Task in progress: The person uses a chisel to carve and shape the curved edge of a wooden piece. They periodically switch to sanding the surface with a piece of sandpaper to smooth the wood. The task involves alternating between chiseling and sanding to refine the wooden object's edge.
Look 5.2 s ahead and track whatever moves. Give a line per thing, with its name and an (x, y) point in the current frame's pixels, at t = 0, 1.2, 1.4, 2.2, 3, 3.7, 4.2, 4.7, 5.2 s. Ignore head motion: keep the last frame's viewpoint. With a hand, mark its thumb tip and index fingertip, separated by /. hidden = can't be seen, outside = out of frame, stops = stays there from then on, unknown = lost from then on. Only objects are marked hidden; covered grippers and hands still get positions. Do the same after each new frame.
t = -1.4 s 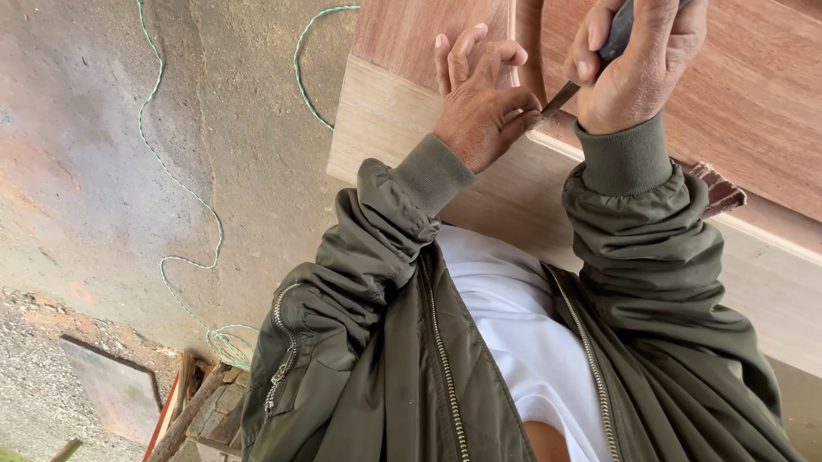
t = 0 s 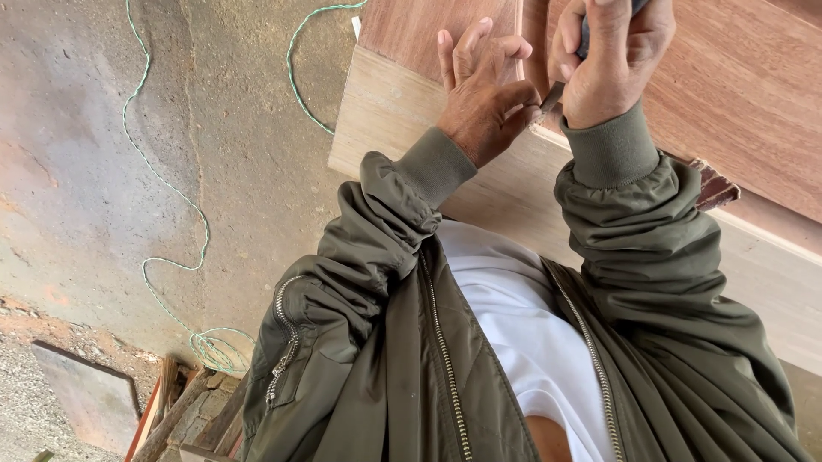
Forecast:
chisel with dark blue handle: (574, 62) (769, 101) (743, 170) (711, 62) (609, 50) (588, 41) outside (735, 183) (660, 197)
left hand: (533, 102)/(523, 116) (546, 157)/(529, 150) (524, 118)/(534, 108) (546, 78)/(532, 77) (544, 107)/(530, 106) (539, 111)/(518, 117) (497, 135)/(527, 117) (542, 115)/(535, 101) (556, 158)/(553, 164)
right hand: outside/(589, 29) outside/(804, 59) outside/(813, 170) outside/(772, 12) outside/(651, 2) outside/(605, 6) outside/(581, 37) (790, 182)/(756, 157) (689, 214)/(711, 203)

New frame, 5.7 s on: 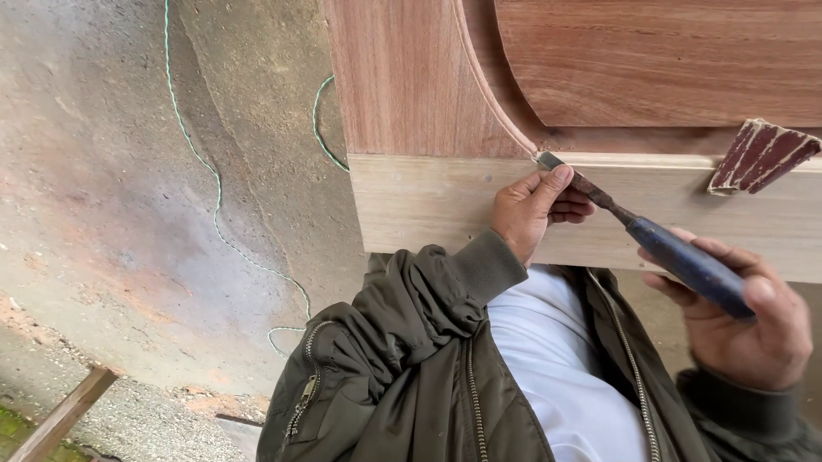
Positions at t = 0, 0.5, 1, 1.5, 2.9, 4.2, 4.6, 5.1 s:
chisel with dark blue handle: (642, 231) (658, 214) (652, 210) (636, 231) (641, 227) (620, 241) (649, 244) (670, 241)
left hand: (566, 169)/(582, 188) (567, 166)/(584, 180) (566, 166)/(580, 182) (566, 167)/(580, 187) (568, 165)/(581, 188) (576, 166)/(583, 189) (549, 155)/(545, 143) (544, 114)/(526, 119)
right hand: (740, 289)/(703, 244) (724, 250)/(708, 217) (720, 241)/(704, 215) (693, 269)/(675, 249) (701, 264)/(678, 256) (681, 282)/(640, 285) (705, 296)/(686, 273) (719, 295)/(701, 271)

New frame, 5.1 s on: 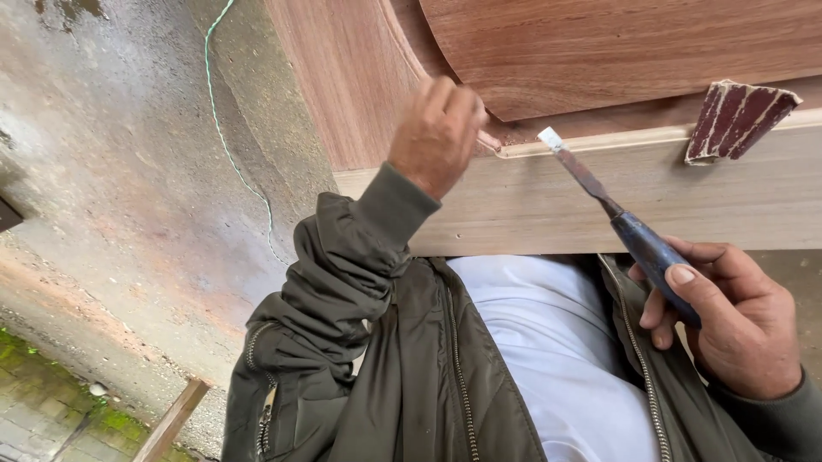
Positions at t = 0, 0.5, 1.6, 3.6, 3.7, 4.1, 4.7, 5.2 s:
chisel with dark blue handle: (622, 222) (579, 228) (554, 226) (711, 33) (636, 47) (499, 58) (471, 84) (498, 75)
left hand: (487, 114)/(474, 121) (488, 162)/(482, 173) (511, 161)/(512, 169) (490, 160)/(455, 90) (460, 163)/(448, 118) (449, 175)/(446, 152) (450, 181)/(448, 160) (447, 180)/(447, 160)
right hand: (672, 273)/(657, 249) (632, 264)/(611, 251) (598, 275)/(576, 262) outside outside outside (444, 8)/outside outside

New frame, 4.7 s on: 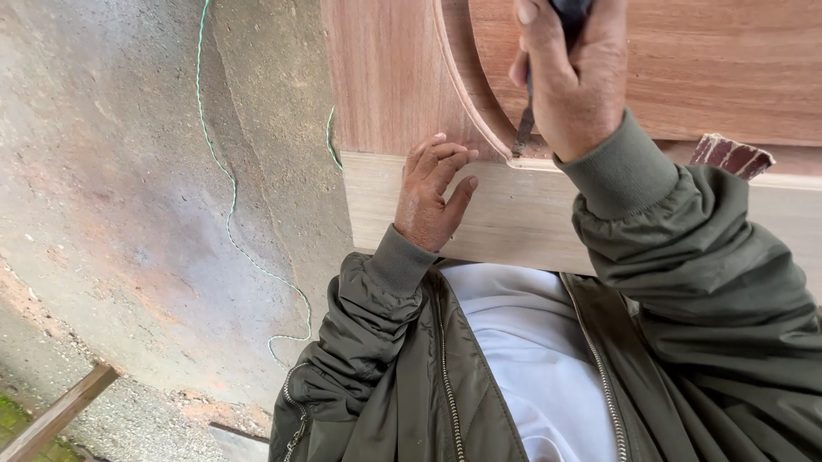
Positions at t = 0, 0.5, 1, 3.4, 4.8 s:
chisel with dark blue handle: (536, 74) (551, 76) (595, 66) hidden (577, 246)
left hand: (473, 174)/(475, 153) (469, 173)/(472, 155) (469, 176)/(472, 158) (499, 146)/(496, 141) (531, 177)/(541, 196)

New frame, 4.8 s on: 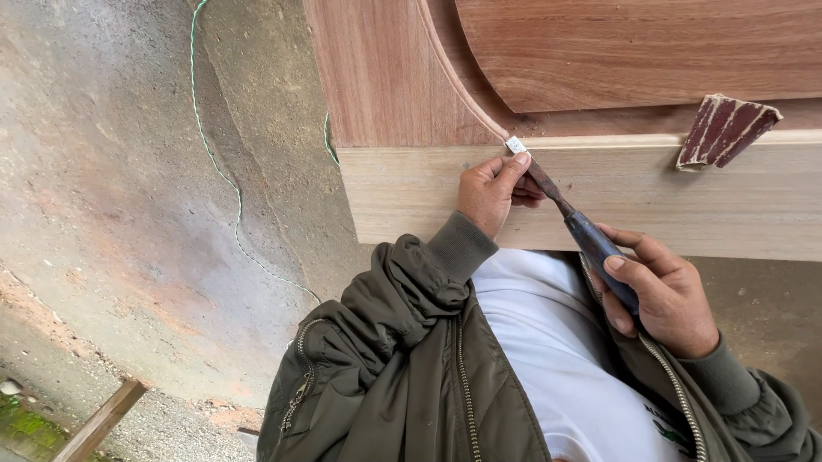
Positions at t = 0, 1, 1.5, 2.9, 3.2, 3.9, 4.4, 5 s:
chisel with dark blue handle: (575, 221) (554, 231) (548, 228) (805, 30) outside stops
folded dark red sandpaper: (726, 131) (726, 131) (726, 131) (726, 131) (726, 131) (505, 164) (485, 162) (493, 150)
left hand: (525, 156)/(537, 175) (529, 156)/(534, 177) (523, 155)/(527, 174) (478, 154)/(508, 138) (497, 162)/(511, 139) (409, 120)/(405, 100) (401, 123)/(396, 98) (396, 119)/(392, 95)
right hand: (612, 261)/(595, 230) (587, 277)/(575, 244) (578, 276)/(566, 244) (757, 22)/(757, 23) unknown

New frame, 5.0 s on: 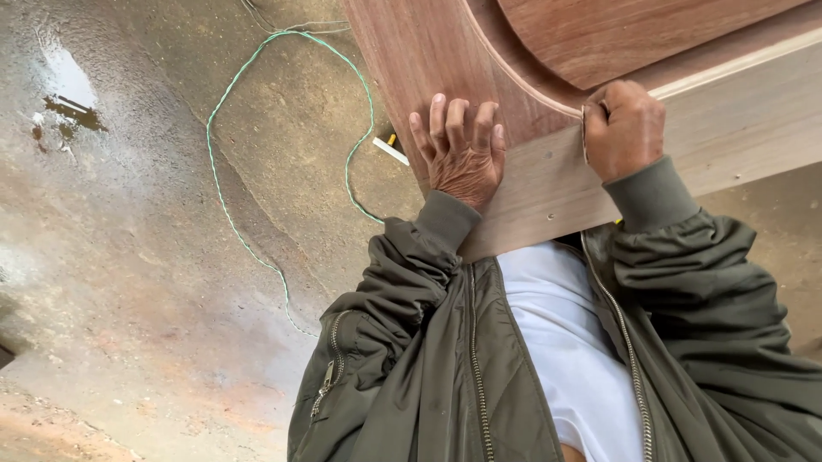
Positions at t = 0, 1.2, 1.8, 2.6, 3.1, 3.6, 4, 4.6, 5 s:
folded dark red sandpaper: (591, 126) (592, 105) (598, 105) (528, 76) (574, 78) (623, 79) stops
left hand: (495, 127)/(489, 106) (495, 124)/(489, 106) (499, 124)/(494, 97) outside (517, 71)/(507, 53) outside outside outside outside
right hand: (596, 105)/(594, 118) (604, 104)/(595, 123) (589, 107)/(592, 109) (535, 70)/(528, 73) (580, 70)/(564, 74) outside outside outside outside

